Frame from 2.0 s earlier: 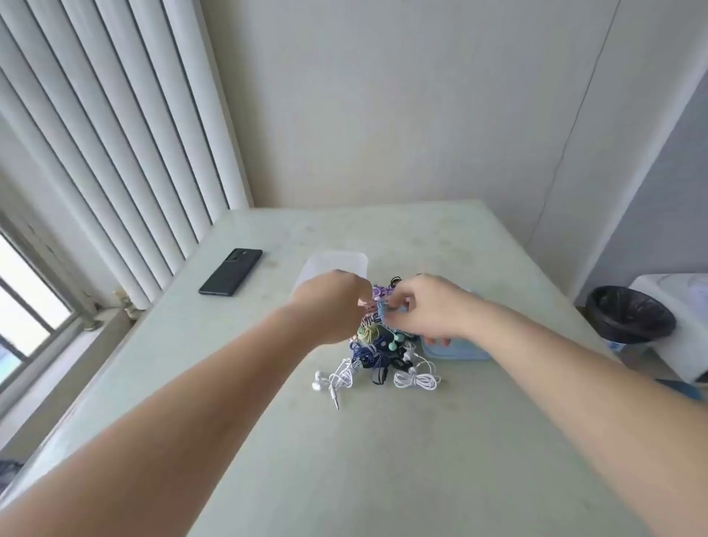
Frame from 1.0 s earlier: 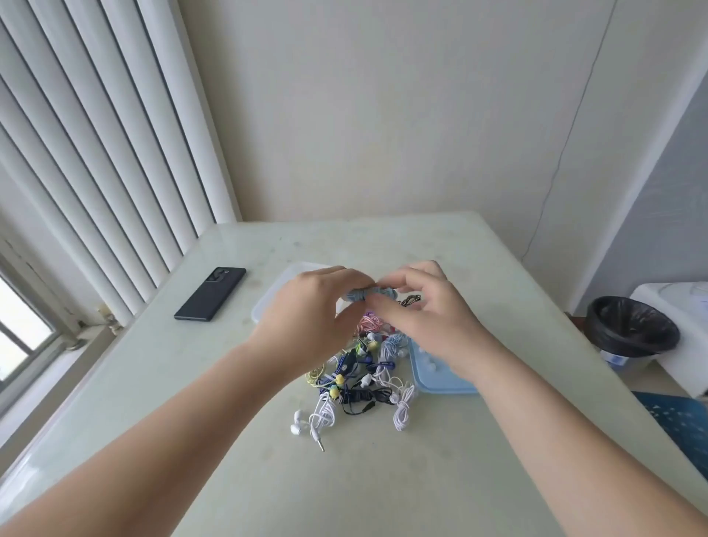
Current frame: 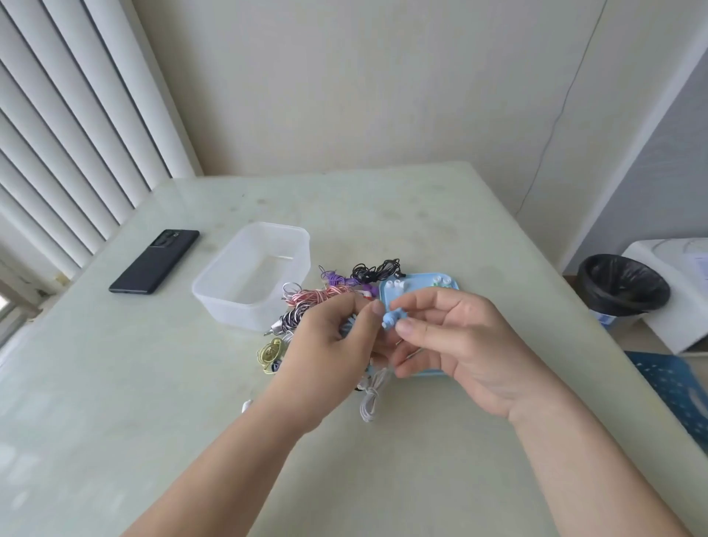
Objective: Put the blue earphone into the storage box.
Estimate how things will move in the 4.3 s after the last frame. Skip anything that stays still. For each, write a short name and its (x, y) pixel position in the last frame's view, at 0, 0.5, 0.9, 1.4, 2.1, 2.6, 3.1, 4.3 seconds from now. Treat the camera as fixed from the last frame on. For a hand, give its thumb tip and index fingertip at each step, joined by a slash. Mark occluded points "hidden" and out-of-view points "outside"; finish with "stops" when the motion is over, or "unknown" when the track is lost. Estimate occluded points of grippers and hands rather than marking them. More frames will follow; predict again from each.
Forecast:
light blue earphone: (376, 321) (370, 319) (366, 318) (364, 364) (349, 384) (349, 375) (355, 378) (359, 381)
small translucent ear tip: hidden hidden hidden (404, 351) (410, 349) (396, 320) (392, 311) hidden
left hand: (376, 304)/(384, 330) (367, 334)/(385, 301) (370, 320)/(372, 314) (365, 315)/(375, 304) (366, 335)/(371, 335) (364, 324)/(372, 318) (372, 323)/(379, 321) (377, 333)/(375, 315)
right hand: (397, 329)/(390, 316) (388, 319)/(379, 311) (391, 323)/(381, 310) (421, 306)/(416, 303) (409, 344)/(411, 346) (402, 320)/(405, 320) (401, 317)/(390, 313) (404, 314)/(385, 318)

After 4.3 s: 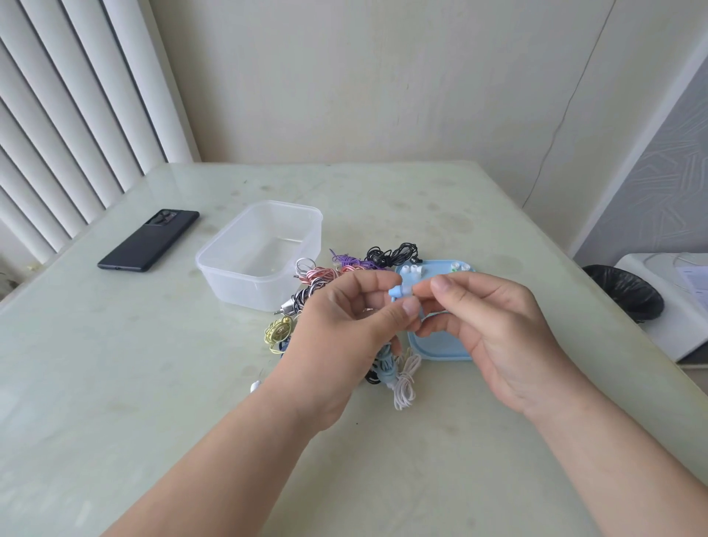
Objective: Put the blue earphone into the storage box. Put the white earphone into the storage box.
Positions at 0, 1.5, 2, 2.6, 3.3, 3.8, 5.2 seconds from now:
light blue earphone: (386, 360) (387, 350) (382, 358) (377, 364) (406, 300) (297, 215) (267, 263)
small translucent ear tip: hidden (417, 287) (419, 298) (419, 304) hidden hidden hidden
left hand: (406, 306)/(402, 289) (396, 294)/(407, 293) (396, 300)/(410, 306) (399, 305)/(406, 310) (385, 283)/(385, 282) (312, 219)/(296, 200) (442, 415)/(418, 373)
right hand: (440, 284)/(415, 291) (424, 298)/(417, 281) (427, 305)/(413, 294) (428, 311)/(416, 309) (414, 299)/(409, 289) (323, 219)/(312, 219) (416, 284)/(404, 287)

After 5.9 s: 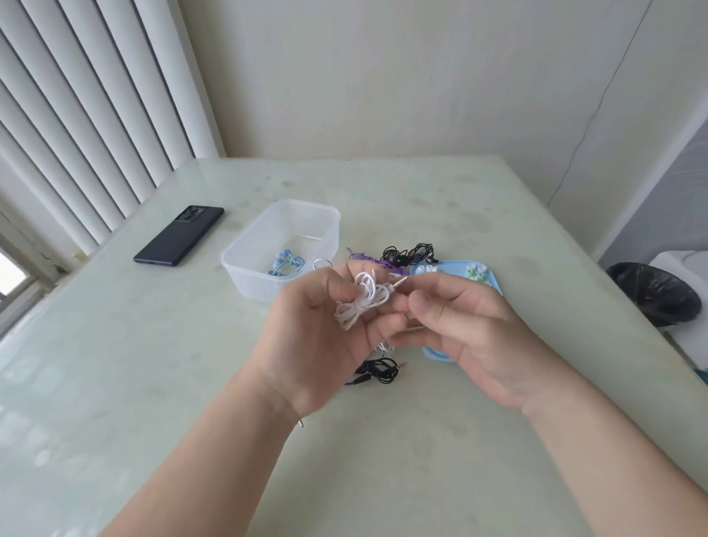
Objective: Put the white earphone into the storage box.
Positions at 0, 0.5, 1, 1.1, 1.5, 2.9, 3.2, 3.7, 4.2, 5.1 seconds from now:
white earphone: (364, 299) (348, 328) (352, 315) (351, 310) (355, 315) (395, 327) (376, 352) (373, 360) stops
small white ear tip: hidden hidden hidden hidden hidden (441, 302) (442, 301) (411, 299) stops
left hand: (364, 296)/(384, 280) (369, 304)/(373, 272) (391, 296)/(394, 291) (397, 301)/(398, 299) (391, 306)/(390, 286) (401, 308)/(403, 304) (399, 308)/(401, 305) (388, 303)/(401, 295) (392, 304)/(408, 302) (393, 309)/(405, 307)
right hand: (412, 301)/(389, 292) (397, 316)/(379, 295) (405, 305)/(393, 295) (404, 310)/(390, 298) (409, 305)/(398, 296) (446, 304)/(449, 314) (454, 301)/(453, 315) (415, 304)/(408, 293) (422, 308)/(407, 298) (418, 308)/(409, 308)

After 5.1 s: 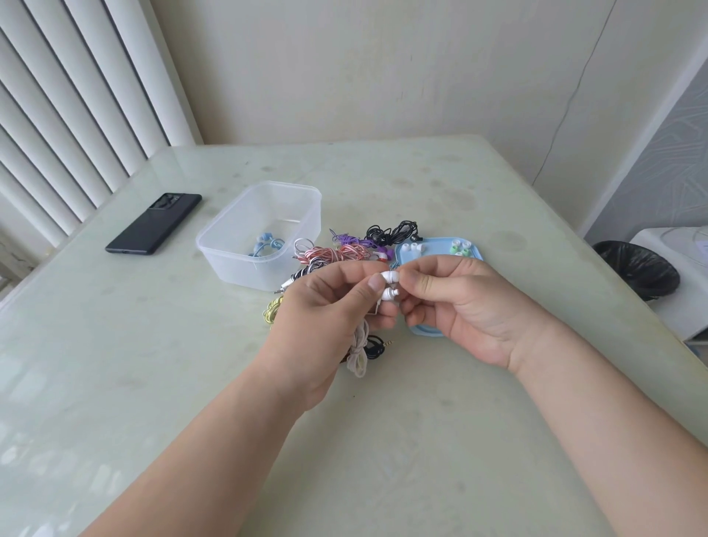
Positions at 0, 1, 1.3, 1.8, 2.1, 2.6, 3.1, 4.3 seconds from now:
white earphone: (360, 341) (355, 336) (355, 338) (353, 336) (354, 335) (353, 336) (352, 337) (378, 270)
small white ear tip: (395, 276) (382, 271) (382, 272) (379, 270) (381, 269) (380, 267) (380, 268) hidden
small white ear tip: hidden (419, 279) (417, 278) (396, 271) (395, 271) (393, 272) (388, 277) hidden
left hand: (377, 283)/(389, 281) (372, 286)/(375, 275) (374, 290)/(376, 276) (376, 289)/(371, 269) (377, 289)/(370, 268) (376, 287)/(368, 268) (375, 287)/(367, 268) (385, 272)/(382, 256)
right hand: (402, 280)/(393, 282) (440, 268)/(432, 266) (423, 277)/(420, 286) (398, 282)/(397, 263) (400, 283)/(392, 268) (398, 281)/(396, 272) (395, 286)/(391, 281) (396, 252)/(384, 265)

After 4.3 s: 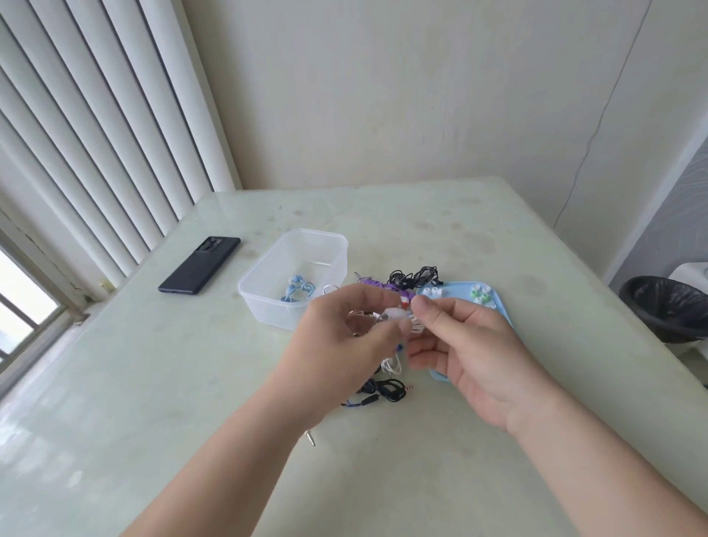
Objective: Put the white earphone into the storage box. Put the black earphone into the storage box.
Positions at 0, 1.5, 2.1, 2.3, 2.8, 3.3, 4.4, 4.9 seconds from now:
white earphone: (399, 322) (315, 278) stops
black earphone: (383, 389) (381, 387) (360, 309) (366, 283) (388, 312) (384, 339) (374, 372) (378, 383)
left hand: (405, 323)/(402, 308) (377, 390)/(371, 373) (363, 312)/(350, 310) (366, 278)/(359, 287) (404, 298)/(402, 300) (406, 335)/(412, 318) (392, 317)/(388, 301) (401, 324)/(402, 317)
right hand: (415, 305)/(404, 314) (407, 332)/(401, 335) (423, 313)/(413, 317) (414, 323)/(399, 309) (424, 324)/(406, 312) (420, 328)/(412, 321) (419, 336)/(402, 316) (412, 345)/(407, 334)

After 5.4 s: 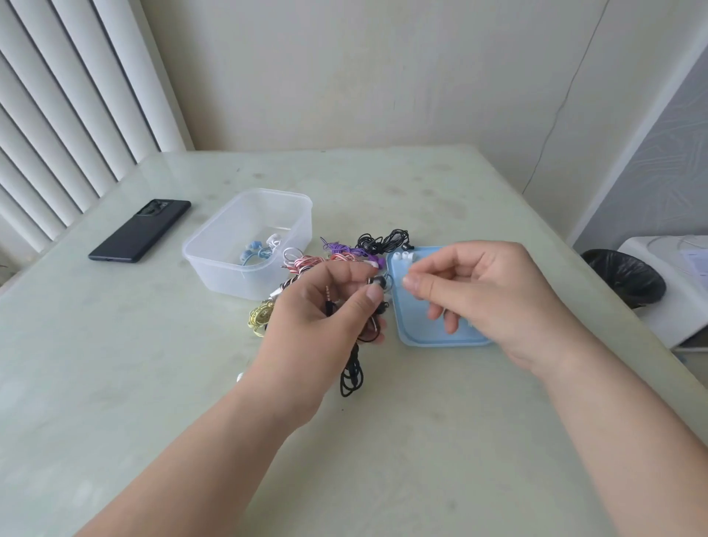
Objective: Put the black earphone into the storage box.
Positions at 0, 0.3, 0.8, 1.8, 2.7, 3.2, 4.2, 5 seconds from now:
black earphone: (355, 343) (372, 357) (373, 360) (371, 360) (358, 343) (357, 350) (361, 359) (358, 357)
small black ear tip: hidden (478, 311) (475, 310) (470, 307) (398, 281) (391, 283) stops
left hand: (373, 290)/(375, 278) (395, 308)/(405, 295) (397, 311)/(405, 298) (387, 309)/(398, 297) (368, 287)/(379, 277) (370, 290)/(383, 283) (382, 293)/(395, 298) (373, 289)/(383, 286)
right hand: (407, 283)/(414, 282) (455, 276)/(460, 283) (455, 314)/(457, 316) (472, 308)/(474, 312) (406, 288)/(399, 276) (402, 292)/(389, 280) stops

